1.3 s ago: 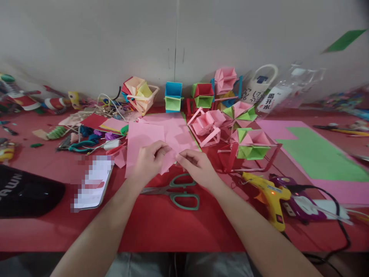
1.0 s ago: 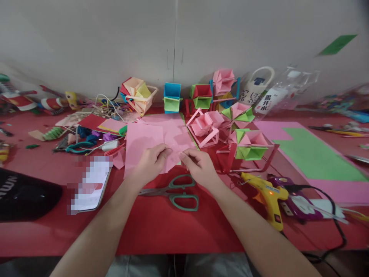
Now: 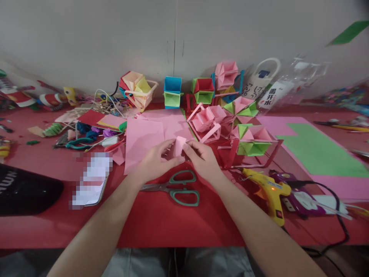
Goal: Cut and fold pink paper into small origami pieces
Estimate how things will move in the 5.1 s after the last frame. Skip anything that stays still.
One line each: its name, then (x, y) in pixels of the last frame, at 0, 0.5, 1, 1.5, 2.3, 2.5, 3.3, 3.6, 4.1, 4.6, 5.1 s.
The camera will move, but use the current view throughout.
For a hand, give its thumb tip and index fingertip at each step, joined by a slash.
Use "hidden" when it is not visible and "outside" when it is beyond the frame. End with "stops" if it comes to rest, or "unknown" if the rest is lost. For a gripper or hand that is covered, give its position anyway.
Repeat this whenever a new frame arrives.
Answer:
small folded pink paper: (180, 146) (176, 146) (172, 148) (175, 146) (174, 156) (175, 158) (177, 160) (176, 161) (176, 162) (174, 156) (170, 149)
left hand: (181, 157)/(177, 140) (172, 151)/(175, 152) (175, 152)/(176, 157) (167, 147)/(167, 147) (170, 151)/(170, 145) (171, 155)/(175, 146) (175, 152)/(174, 145) (175, 150)/(176, 153) (173, 149)/(176, 146) (172, 141)/(171, 143) (164, 135)/(163, 136)
right hand: (183, 144)/(185, 155) (185, 143)/(186, 149) (178, 150)/(180, 140) (189, 141)/(189, 143) (185, 145)/(189, 142) (186, 144)/(191, 144) (182, 148)/(181, 145) (181, 152)/(180, 151) (179, 156)/(177, 155) (174, 165)/(176, 160) (178, 150)/(183, 152)

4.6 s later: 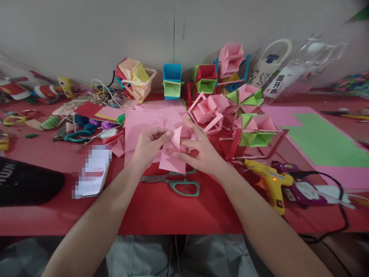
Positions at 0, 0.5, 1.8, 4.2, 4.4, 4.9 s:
small folded pink paper: (175, 148) (170, 140) (172, 144) (176, 147) (181, 148) (181, 146)
left hand: (173, 133)/(171, 135) (163, 126)/(163, 127) (166, 129)/(163, 132) (169, 133)/(172, 128) (173, 136)/(174, 129) (172, 134)/(169, 128)
right hand: (174, 157)/(177, 152) (179, 141)/(184, 144) (180, 153)/(184, 139) (172, 144)/(181, 129) (175, 141)/(182, 127) (175, 142)/(188, 123)

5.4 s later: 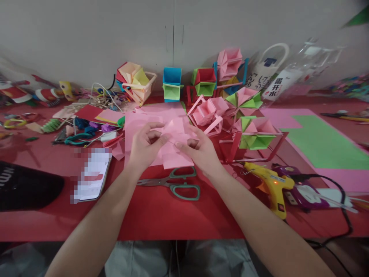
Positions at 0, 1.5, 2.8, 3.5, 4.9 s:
left hand: (170, 136)/(165, 127) (171, 140)/(167, 126) (173, 145)/(168, 131) (172, 141)/(174, 130) (171, 136)/(169, 135)
right hand: (176, 144)/(185, 126) (177, 148)/(181, 150) stops

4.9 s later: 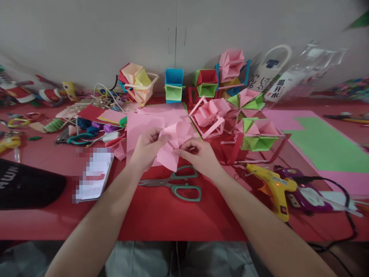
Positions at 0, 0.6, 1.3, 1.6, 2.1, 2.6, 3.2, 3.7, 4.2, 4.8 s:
small folded pink paper: (173, 145) (172, 143) (172, 145) (172, 147) (168, 151) (169, 151) (170, 149) (178, 152) (173, 152) (171, 147)
left hand: (173, 136)/(171, 136) (171, 134)/(168, 134) (172, 137)/(168, 139) (177, 149)/(169, 131) (175, 147)/(169, 142) (176, 145)/(165, 147) (169, 135)/(168, 139) (178, 143)/(175, 137) (175, 142)/(171, 136) (164, 135)/(166, 131)
right hand: (175, 151)/(182, 153) (177, 151)/(179, 154) (176, 148)/(185, 156) (177, 149)/(185, 157) (175, 157)/(180, 160) (176, 150)/(183, 159) (175, 153)/(186, 158) (176, 150)/(176, 150) (176, 150)/(182, 157) (180, 148)/(186, 155)

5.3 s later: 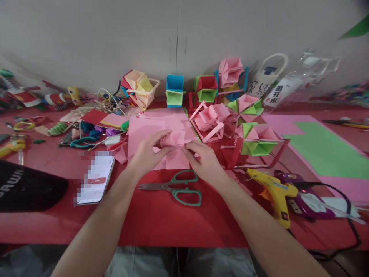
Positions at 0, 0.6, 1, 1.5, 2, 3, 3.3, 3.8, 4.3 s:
left hand: (173, 147)/(172, 132) (175, 149)/(176, 138) (176, 151)/(181, 145) (180, 151)/(187, 149) (178, 150)/(178, 142) unknown
right hand: (185, 150)/(182, 154) (185, 149)/(184, 143) (184, 150)/(182, 143) (186, 149)/(182, 149) (185, 153)/(180, 153) (184, 147)/(183, 154) (187, 146)/(187, 152) (185, 144)/(188, 153) (188, 143)/(191, 155)

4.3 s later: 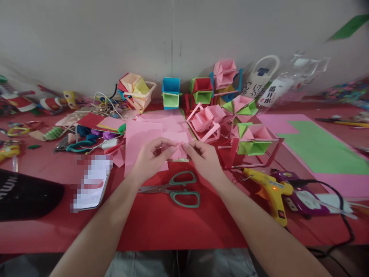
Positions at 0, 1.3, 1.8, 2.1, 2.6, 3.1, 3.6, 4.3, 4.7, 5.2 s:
left hand: (175, 148)/(176, 146) (172, 144)/(170, 139) stops

